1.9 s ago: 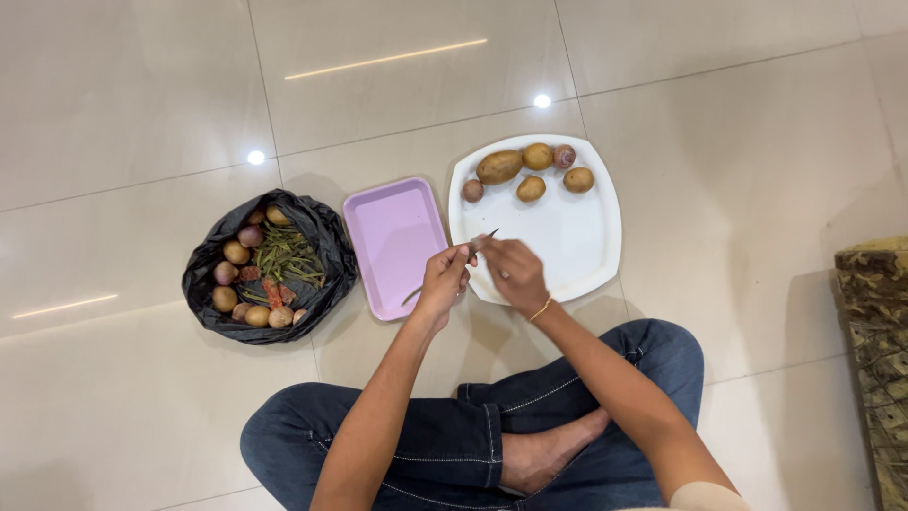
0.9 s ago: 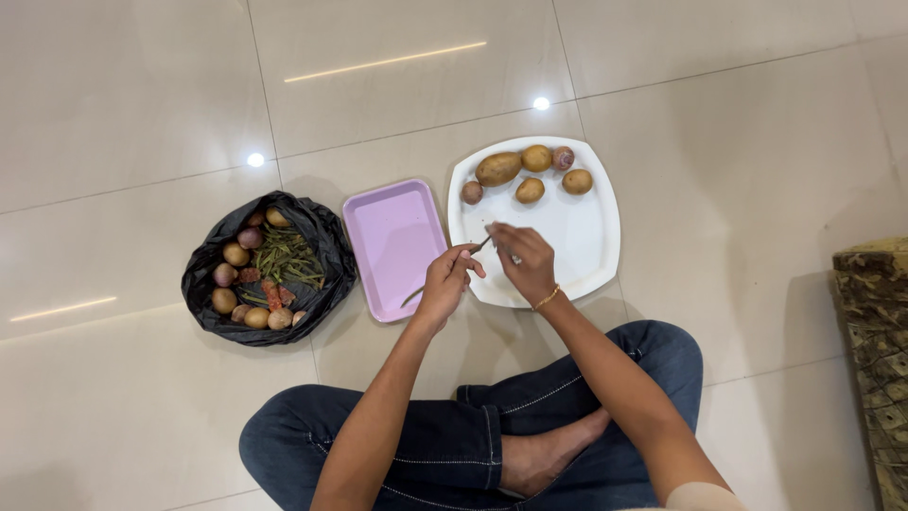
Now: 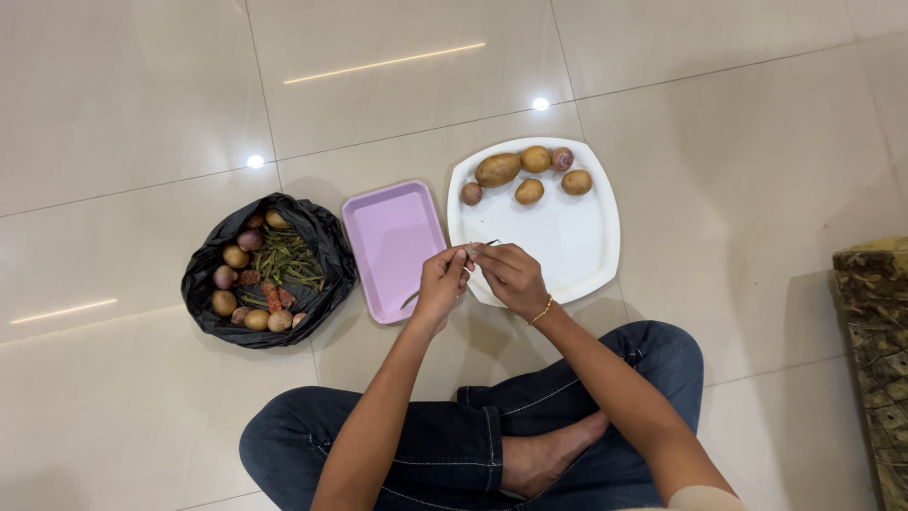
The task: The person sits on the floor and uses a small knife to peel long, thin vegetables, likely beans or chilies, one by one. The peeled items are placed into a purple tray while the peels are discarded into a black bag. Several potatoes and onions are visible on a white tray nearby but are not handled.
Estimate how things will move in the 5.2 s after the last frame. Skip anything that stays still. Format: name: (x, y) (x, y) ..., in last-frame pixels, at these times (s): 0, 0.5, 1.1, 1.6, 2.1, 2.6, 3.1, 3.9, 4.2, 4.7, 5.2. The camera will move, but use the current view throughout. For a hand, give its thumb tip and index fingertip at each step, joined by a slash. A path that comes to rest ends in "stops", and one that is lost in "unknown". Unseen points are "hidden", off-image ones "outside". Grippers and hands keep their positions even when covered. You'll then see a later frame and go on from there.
small grey cloth: (474, 253) (489, 236) (492, 242) (482, 245) (490, 238) (479, 253) (491, 236) (476, 255) (490, 236) (476, 253) (475, 248)
right hand: (484, 263)/(475, 256) (497, 247)/(488, 235) (494, 253)/(490, 235) (490, 256)/(480, 242) (497, 251)/(488, 238) (489, 263)/(478, 253) (498, 248)/(488, 234) (486, 266)/(476, 256) (498, 248)/(488, 236) (485, 265)/(478, 259) (485, 260)/(477, 254)

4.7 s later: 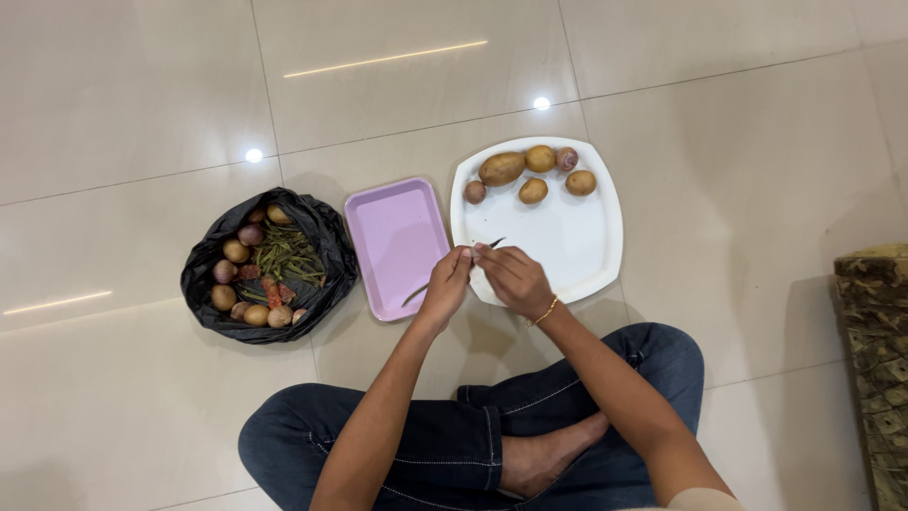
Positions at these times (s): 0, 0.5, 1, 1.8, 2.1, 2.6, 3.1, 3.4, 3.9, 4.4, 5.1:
dark green bean with pointed tip: (488, 247) (479, 242) (489, 190) (489, 208) (497, 247) (495, 250) (493, 245) (480, 253) (493, 247) (482, 249) (484, 250)
small grey cloth: (478, 253) (477, 247) (481, 245) (499, 236) (505, 275) (480, 256) (482, 254) (495, 242) (481, 252) (498, 235) (491, 241)
left hand: (468, 248)/(482, 259) (473, 257)/(481, 253) (471, 259)/(479, 260) (475, 250)/(469, 233) (492, 262)/(495, 249) (474, 260)/(487, 255) (482, 261)/(484, 258) (471, 254)/(482, 259) stops
right hand: (486, 265)/(480, 258) (487, 260)/(479, 253) (486, 258)/(481, 245) (493, 224)/(493, 221) (497, 260)/(491, 257) (488, 273)/(477, 258) (490, 265)/(482, 252) (500, 256)/(491, 241) (494, 266)/(482, 253) (506, 250)/(496, 231) (499, 257)/(489, 240)

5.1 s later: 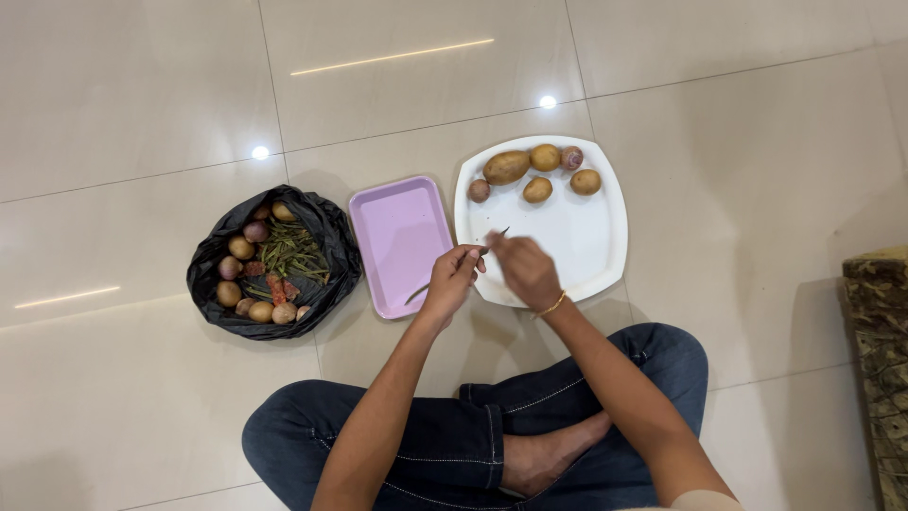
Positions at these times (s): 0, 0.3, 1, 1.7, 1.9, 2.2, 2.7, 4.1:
small grey cloth: (494, 238) (480, 251) (484, 254) (487, 247) (502, 230) (499, 234) (499, 232) (492, 240)

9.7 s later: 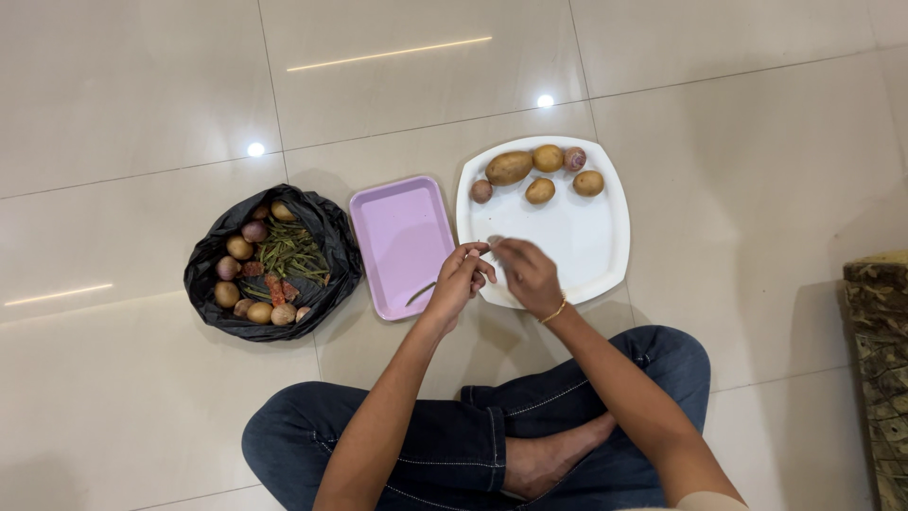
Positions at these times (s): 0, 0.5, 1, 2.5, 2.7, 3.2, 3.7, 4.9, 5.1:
dark green bean with pointed tip: (484, 251) (496, 244) (488, 249) (489, 247) (484, 250) (494, 245) (490, 250) (500, 251) (535, 266)
small grey cloth: (495, 244) (491, 250) (502, 237) (487, 251) (495, 242) (487, 253) (506, 237) (587, 213) (640, 215)
left hand: (476, 252)/(489, 248) (481, 253)/(492, 250) (477, 252)/(491, 253) (483, 264)/(494, 259) (480, 259)/(491, 245) (479, 251)/(494, 257) (480, 255)/(496, 249) (482, 262)/(490, 252) (505, 268)/(506, 265)
right hand: (509, 261)/(496, 246) (502, 263)/(490, 254) (515, 250)/(502, 233) (505, 264)/(489, 251) (510, 257)/(495, 239) (501, 266)/(488, 253) (515, 248)/(506, 233) (592, 226)/(586, 198) (640, 210)/(648, 191)

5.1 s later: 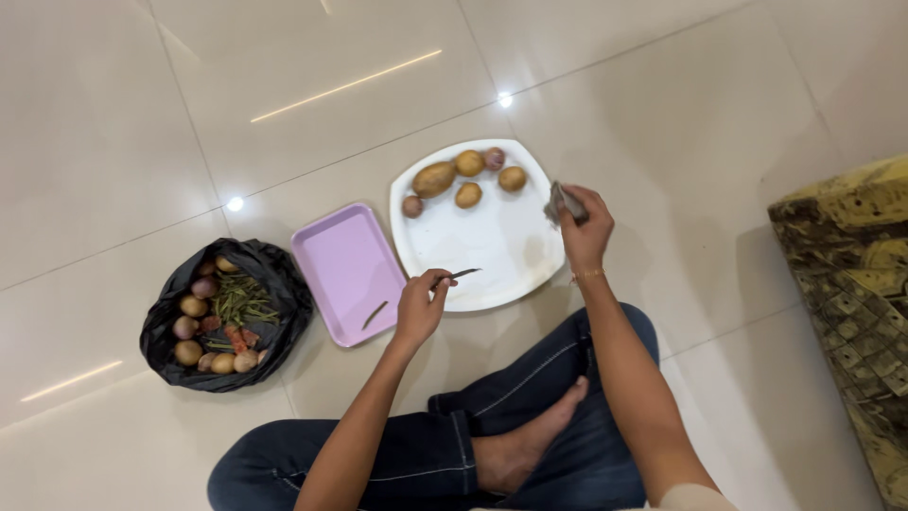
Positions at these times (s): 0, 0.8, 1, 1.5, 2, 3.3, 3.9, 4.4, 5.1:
dark green bean with pointed tip: (458, 274) (522, 277) stops
small grey cloth: (563, 206) (572, 229) (535, 247) (440, 270) (434, 266) (423, 260) (427, 259) (418, 265) (417, 262)
thin green bean: hidden hidden hidden hidden hidden (408, 266) (406, 266) (420, 250) (418, 247)
left hand: (448, 279)/(450, 275) (398, 262)/(395, 250) (289, 277)/(282, 268) (263, 294)/(248, 295) (251, 284)/(255, 285) (400, 272)/(417, 253) (398, 275)/(417, 253) (403, 273)/(418, 252) (402, 267)/(415, 253)
right hand: (563, 201)/(566, 183) (563, 229)/(568, 213) (531, 247)/(532, 229) (438, 266)/(434, 250) (432, 263)/(427, 247) (422, 264)/(416, 250) (425, 264)/(420, 250) (416, 269)/(409, 257) (423, 269)/(406, 258)

